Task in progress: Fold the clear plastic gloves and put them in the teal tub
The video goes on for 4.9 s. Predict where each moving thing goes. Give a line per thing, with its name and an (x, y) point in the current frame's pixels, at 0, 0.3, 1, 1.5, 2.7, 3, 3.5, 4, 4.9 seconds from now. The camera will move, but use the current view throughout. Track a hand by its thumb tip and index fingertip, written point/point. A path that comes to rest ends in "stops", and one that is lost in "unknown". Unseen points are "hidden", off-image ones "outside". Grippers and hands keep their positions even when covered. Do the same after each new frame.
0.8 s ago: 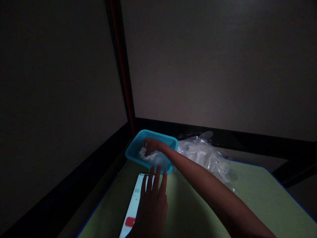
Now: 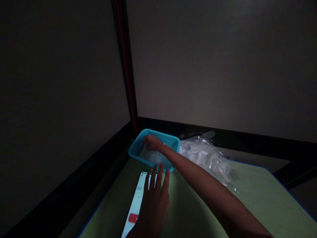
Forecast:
clear plastic glove: hidden hidden hidden hidden (207, 156) (221, 183) outside outside outside
left hand: (161, 190)/(169, 170) (161, 189)/(170, 171) (162, 182)/(172, 166) (166, 183)/(175, 171) (183, 219)/(195, 205) (197, 227)/(195, 203) (198, 226)/(190, 199) outside (199, 217)/(201, 213)
right hand: (142, 146)/(142, 142) (145, 142)/(144, 139) (222, 183)/(213, 173) (219, 180)/(214, 165) (203, 146)/(203, 141) (240, 208)/(223, 184) outside (265, 224)/outside outside

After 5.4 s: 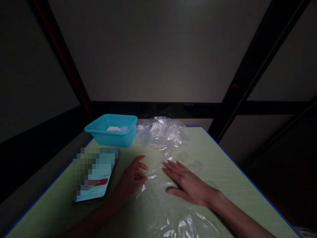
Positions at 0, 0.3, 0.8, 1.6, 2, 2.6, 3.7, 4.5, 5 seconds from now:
clear plastic glove: (173, 195) (168, 197) (170, 201) (175, 196) (175, 198) (177, 203) (172, 199) (168, 196) (167, 191)
left hand: (147, 178)/(146, 158) (145, 175)/(150, 162) (166, 201)/(167, 174) (158, 200)/(166, 180) (160, 206)/(168, 182) (162, 211)/(171, 186) (158, 195)/(163, 170) (155, 189)/(158, 170) (161, 209)/(173, 197)
right hand: (167, 193)/(161, 170) (165, 188)/(163, 164) (165, 183)/(164, 161) (175, 161)/(173, 151) (177, 161)/(173, 149) (175, 166)/(169, 160) (175, 169)/(168, 165) (174, 176)/(168, 164) outside

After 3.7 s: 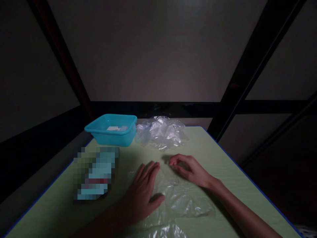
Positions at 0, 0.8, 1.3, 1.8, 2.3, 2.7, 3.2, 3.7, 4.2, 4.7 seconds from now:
clear plastic glove: (171, 197) (168, 195) (166, 189) (167, 188) (160, 183) (160, 180) (161, 181) stops
left hand: (157, 194)/(162, 168) (155, 188)/(157, 169) (160, 207)/(172, 195) (155, 236)/(168, 195) (132, 231)/(143, 193) (135, 198)/(141, 171) (135, 198)/(142, 174) (134, 200)/(143, 174) (131, 203)/(142, 180) outside/(163, 195)
right hand: (174, 167)/(167, 164) (173, 175)/(167, 163) outside/(190, 237) (181, 230)/(174, 227) (185, 194)/(176, 193) (177, 176)/(175, 171) (162, 223)/(150, 195) outside/(148, 199) (162, 210)/(154, 176) (163, 189)/(165, 166)

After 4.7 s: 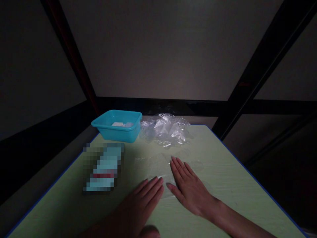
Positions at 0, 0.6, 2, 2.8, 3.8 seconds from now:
clear plastic glove: (167, 176) (166, 183) (172, 195) (171, 198) (170, 197)
left hand: outside/(168, 191) (143, 194)/(152, 175) unknown
right hand: (168, 185)/(169, 163) (172, 189)/(170, 163) (170, 173)/(156, 164) (166, 186)/(154, 179) (198, 178)/(187, 168)

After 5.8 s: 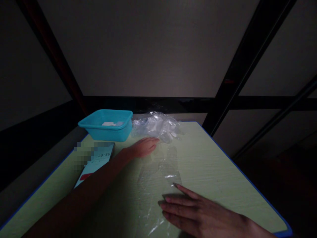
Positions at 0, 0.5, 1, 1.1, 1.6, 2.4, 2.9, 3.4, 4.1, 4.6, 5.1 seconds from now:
left hand: (154, 146)/(160, 142) (157, 177)/(168, 164) (154, 171)/(164, 154) (153, 171)/(163, 155) (152, 174)/(160, 170) (153, 177)/(162, 172) (153, 176)/(162, 170) (152, 176)/(161, 172) (147, 171)/(156, 165) (143, 182)/(153, 176) (142, 182)/(152, 177)
right hand: (183, 236)/(163, 218) (197, 230)/(182, 225) (194, 222)/(181, 211) (192, 219)/(179, 203) (178, 186)/(170, 176) (162, 163)/(160, 166) (162, 163)/(160, 164) (161, 165)/(160, 164) (172, 170)/(172, 174) outside outside

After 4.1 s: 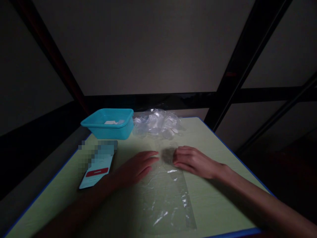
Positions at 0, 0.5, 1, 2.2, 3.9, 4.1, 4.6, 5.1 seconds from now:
clear plastic glove: (164, 185) (164, 185) (164, 185) (165, 173) (162, 156) stops
left hand: (150, 167)/(158, 161) (146, 177)/(155, 172) (145, 178)/(155, 172) (151, 193)/(166, 182) (156, 154)/(155, 156) (154, 150)/(154, 151) (147, 165)/(142, 149) (146, 168)/(144, 150)
right hand: (173, 165)/(174, 169) (200, 234)/outside (194, 237)/outside (193, 209)/(182, 180) (175, 162)/(174, 150) (175, 161)/(174, 149) (174, 160)/(176, 148) (177, 159)/(176, 146)

